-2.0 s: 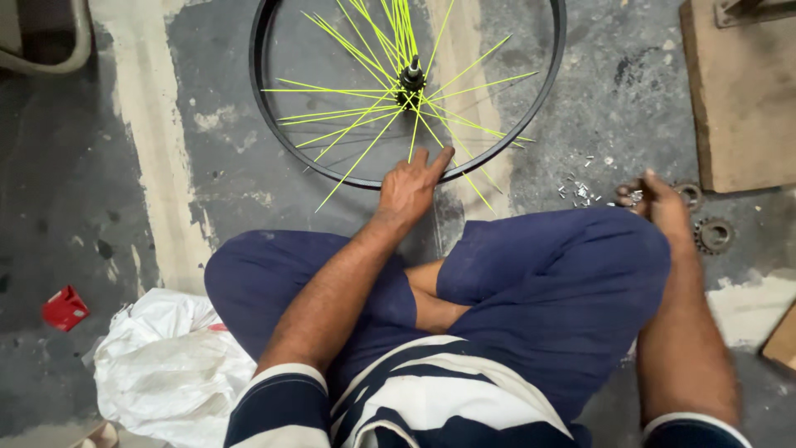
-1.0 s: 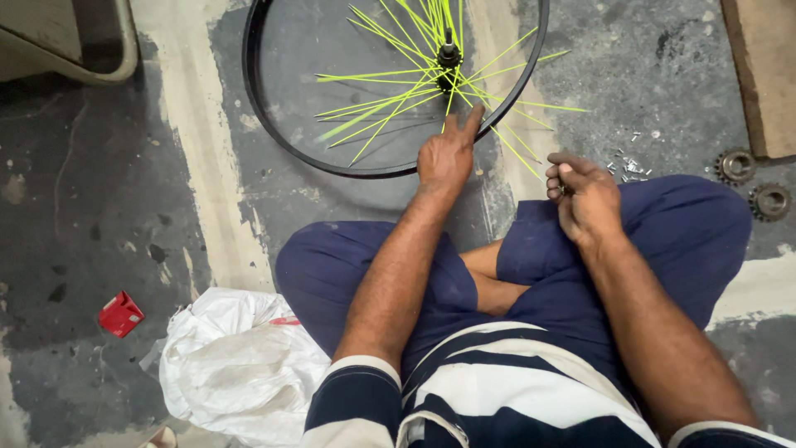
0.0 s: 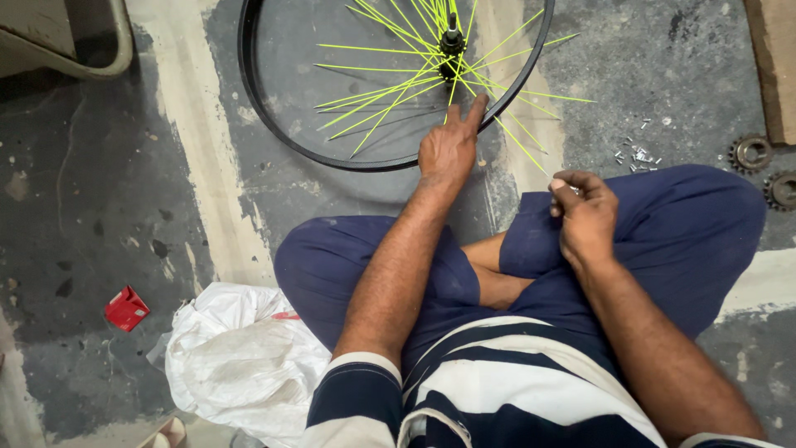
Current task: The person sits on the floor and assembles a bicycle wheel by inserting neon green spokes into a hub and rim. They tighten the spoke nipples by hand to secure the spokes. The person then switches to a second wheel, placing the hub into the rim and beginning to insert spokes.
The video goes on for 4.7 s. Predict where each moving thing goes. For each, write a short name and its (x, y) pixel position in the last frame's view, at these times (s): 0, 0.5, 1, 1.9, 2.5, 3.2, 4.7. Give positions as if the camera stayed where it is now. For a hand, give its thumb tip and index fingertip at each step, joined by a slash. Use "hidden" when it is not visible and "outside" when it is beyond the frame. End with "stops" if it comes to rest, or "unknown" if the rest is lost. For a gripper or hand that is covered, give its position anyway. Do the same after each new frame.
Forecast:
handful of silver spoke nipples: (573, 192) (570, 191) (565, 192) (552, 198) (550, 201) (551, 202) (568, 188)
left hand: (462, 131)/(481, 95) (462, 131)/(481, 94) (461, 132)/(482, 94) (464, 130)/(482, 95) (463, 131)/(483, 95) (463, 131)/(483, 94) (487, 146)/(483, 98)
right hand: (554, 183)/(558, 177) (549, 182)/(555, 175) (545, 184)/(554, 175) (562, 162)/(549, 183) (562, 164)/(551, 185) (559, 164)/(549, 183) (580, 156)/(573, 169)

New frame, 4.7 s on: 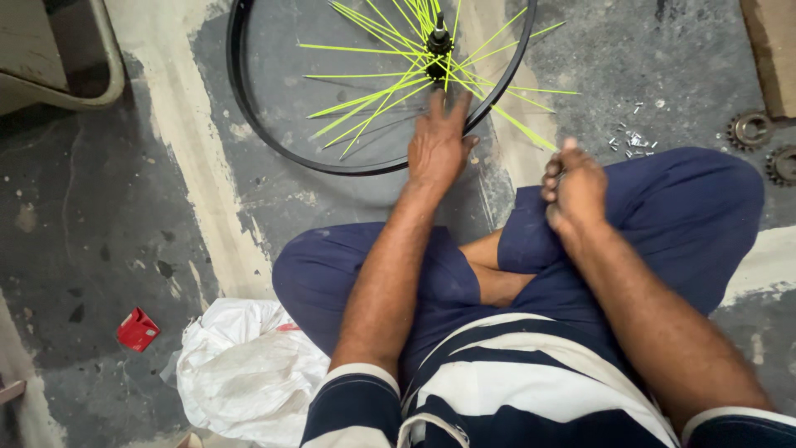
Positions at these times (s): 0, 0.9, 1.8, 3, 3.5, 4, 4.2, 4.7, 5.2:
black bicycle rim: (382, 27) (416, 33) (405, 30) (410, 39) (406, 30) (404, 29) (403, 30) (403, 31) (438, 71)
black hub with neon green spokes: (438, 52) (421, 49) (417, 47) (423, 47) (418, 44) (419, 42) (417, 42) (416, 42) (421, 50)
handful of silver spoke nipples: (558, 178) (555, 187) (547, 187) (541, 194) (539, 190) (537, 192) (538, 187) (538, 186) hidden
left hand: (474, 141)/(465, 94) (525, 145)/(509, 115) (520, 141)/(501, 112) (524, 144)/(506, 113) (519, 142)/(500, 111) (519, 143)/(499, 111) (518, 141)/(499, 110) (517, 144)/(501, 110) (545, 164)/(535, 132)
right hand: (568, 144)/(563, 158) (558, 160)/(547, 157) (545, 167)/(553, 161) (558, 157)/(543, 174) (550, 149)/(538, 169) (546, 152)/(536, 168) (555, 151)/(535, 169) (568, 149)/(534, 170) (545, 125)/(547, 132)

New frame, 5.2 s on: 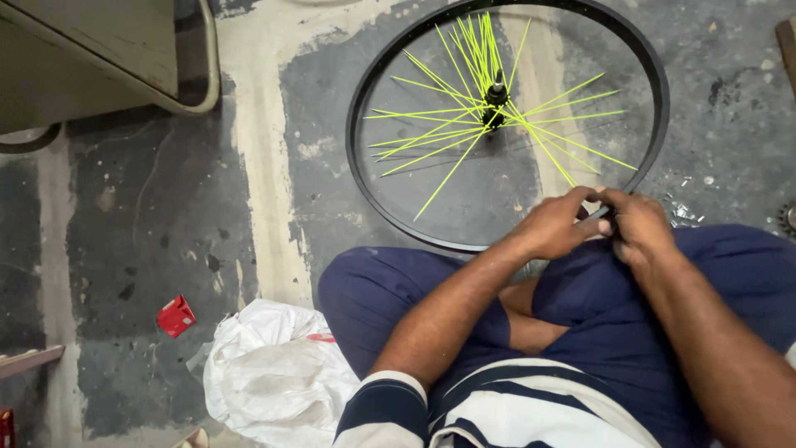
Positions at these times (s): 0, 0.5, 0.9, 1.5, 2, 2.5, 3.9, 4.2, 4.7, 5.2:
black bicycle rim: (507, 124) (526, 119) (535, 116) (546, 113) (526, 113) (518, 118) (518, 125) (514, 125) (498, 104) (455, 91)
black hub with neon green spokes: (495, 105) (506, 105) (511, 102) (518, 100) (510, 97) (513, 97) (528, 106) (518, 100) (499, 79) (464, 51)
left hand: (600, 224)/(593, 193) (455, 130)/(456, 124) (456, 132)/(455, 131) (568, 219)/(564, 230) (583, 220)/(578, 230) (595, 215)/(590, 222) (606, 220)/(597, 219) (608, 223)/(596, 226) (587, 201)/(582, 207) (554, 171)/(548, 178)
right hand: (603, 188)/(604, 194) (614, 195)/(617, 194) (616, 192)/(621, 191) (630, 174)/(633, 181) (659, 156)/(652, 170) (723, 163)/(715, 170) (547, 121)/(545, 132) (530, 85)/(545, 86) (506, 44)/(508, 49) (489, 27)/(492, 26)

